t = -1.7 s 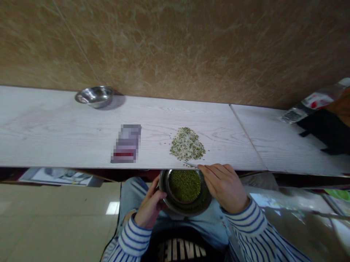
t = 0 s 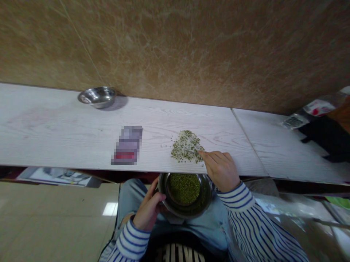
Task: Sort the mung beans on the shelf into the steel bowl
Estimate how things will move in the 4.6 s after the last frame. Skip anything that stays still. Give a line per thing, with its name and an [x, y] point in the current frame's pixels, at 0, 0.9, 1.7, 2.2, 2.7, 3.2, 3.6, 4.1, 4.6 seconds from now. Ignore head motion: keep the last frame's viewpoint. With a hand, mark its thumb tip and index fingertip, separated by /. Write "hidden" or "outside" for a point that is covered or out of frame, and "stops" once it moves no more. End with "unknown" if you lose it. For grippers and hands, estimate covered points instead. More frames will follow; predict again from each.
steel bowl of mung beans: [185, 194] [186, 195] [193, 197] [194, 197] [191, 196] [187, 195] stops
small metal knife: [195, 151] [192, 162] [213, 170] [204, 174] [204, 170] [196, 173] [187, 170] [190, 159] [190, 162]
left hand: [166, 194]/[163, 176] [166, 196]/[164, 176] [173, 197]/[170, 178] [174, 197]/[171, 177] [172, 197]/[170, 177] [168, 195]/[166, 176] [168, 196]/[165, 177] stops
right hand: [205, 160]/[199, 153] [205, 171]/[197, 162] [227, 180]/[219, 170] [218, 185]/[211, 176] [216, 180]/[209, 171] [208, 184]/[201, 175] [199, 179]/[192, 170] [202, 167]/[196, 158] [204, 171]/[196, 161]

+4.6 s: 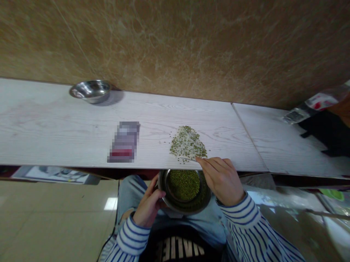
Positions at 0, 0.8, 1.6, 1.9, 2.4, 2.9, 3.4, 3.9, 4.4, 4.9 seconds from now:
steel bowl of mung beans: [185, 191] [186, 192] [184, 191] [183, 191] [181, 190] [184, 191] [181, 190] [179, 189] [175, 189] [179, 190]
small metal knife: [190, 159] [198, 165] [193, 164] [189, 166] [183, 161] [191, 169] [185, 155] [181, 136] [165, 129] [167, 148]
left hand: [165, 192]/[162, 173] [165, 193]/[164, 174] [164, 193]/[162, 174] [163, 193]/[161, 173] [161, 193]/[158, 173] [164, 192]/[162, 173] [162, 191]/[159, 174] [158, 191]/[155, 174] [154, 192]/[151, 173] [157, 195]/[155, 174]
right hand: [203, 168]/[195, 158] [211, 174]/[204, 165] [205, 173]/[198, 164] [202, 175]/[195, 165] [194, 170]/[187, 161] [205, 178]/[197, 169] [197, 164]/[191, 156] [188, 138]/[185, 136] [175, 126]/[173, 127] [178, 142]/[176, 144]

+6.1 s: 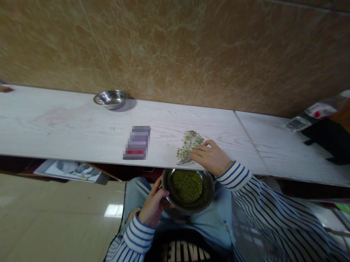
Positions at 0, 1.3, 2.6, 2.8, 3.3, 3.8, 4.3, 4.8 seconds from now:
small metal knife: [186, 161] [188, 162] [189, 158] [192, 154] [199, 155] [209, 159] [216, 165] [209, 169]
right hand: [194, 157]/[191, 157] [198, 165]/[192, 160] [199, 162]/[193, 157] [201, 156]/[196, 152] [209, 159]/[203, 155] [220, 164]/[214, 159] [227, 172]/[221, 165] [221, 176]/[214, 169]

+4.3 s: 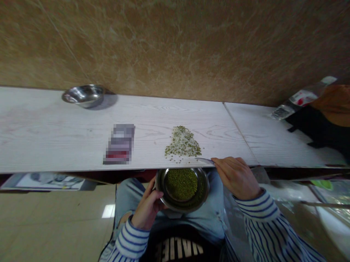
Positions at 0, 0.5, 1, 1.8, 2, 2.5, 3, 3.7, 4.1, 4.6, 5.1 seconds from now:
small metal knife: [206, 160] [199, 166] [187, 166] [181, 150] [184, 147] [181, 150] [185, 158] [193, 162] [189, 161] [184, 160] [184, 160]
right hand: [217, 166]/[211, 160] [211, 172]/[204, 165] [199, 170]/[192, 164] [191, 153]/[186, 147] [194, 151]/[189, 146] [191, 157]/[184, 151] [197, 165]/[189, 157] [204, 169]/[197, 162] [201, 169]/[194, 161] [195, 167]/[188, 160] [195, 167]/[188, 159]

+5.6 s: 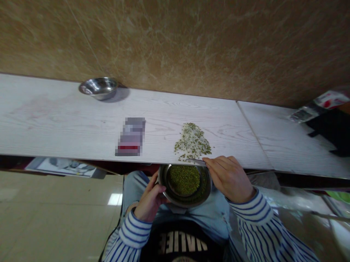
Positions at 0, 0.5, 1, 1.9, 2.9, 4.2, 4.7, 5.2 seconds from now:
small metal knife: [197, 161] [196, 163] [198, 160] [184, 162] [194, 144] [202, 156] [209, 159] [207, 159]
right hand: [210, 168]/[202, 159] [209, 171]/[202, 162] [209, 168]/[202, 159] [196, 169]/[189, 161] [204, 149]/[198, 141] [214, 166]/[206, 156] [222, 167]/[215, 159] [219, 167]/[211, 159]

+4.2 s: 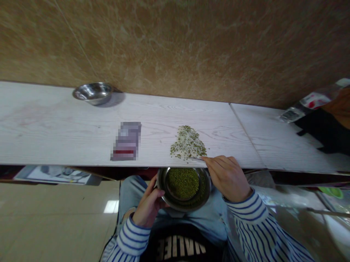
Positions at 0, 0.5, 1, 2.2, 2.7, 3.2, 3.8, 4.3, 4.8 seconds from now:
small metal knife: [197, 158] [205, 160] [202, 161] [195, 159] [189, 160] [189, 165] [172, 156] [186, 150] [179, 144]
right hand: [209, 167]/[201, 157] [217, 168]/[210, 160] [214, 168]/[206, 161] [205, 166]/[198, 157] [201, 167]/[193, 159] [202, 171]/[194, 163] [180, 164]/[176, 155] [195, 156]/[191, 148] [188, 150]/[183, 143]

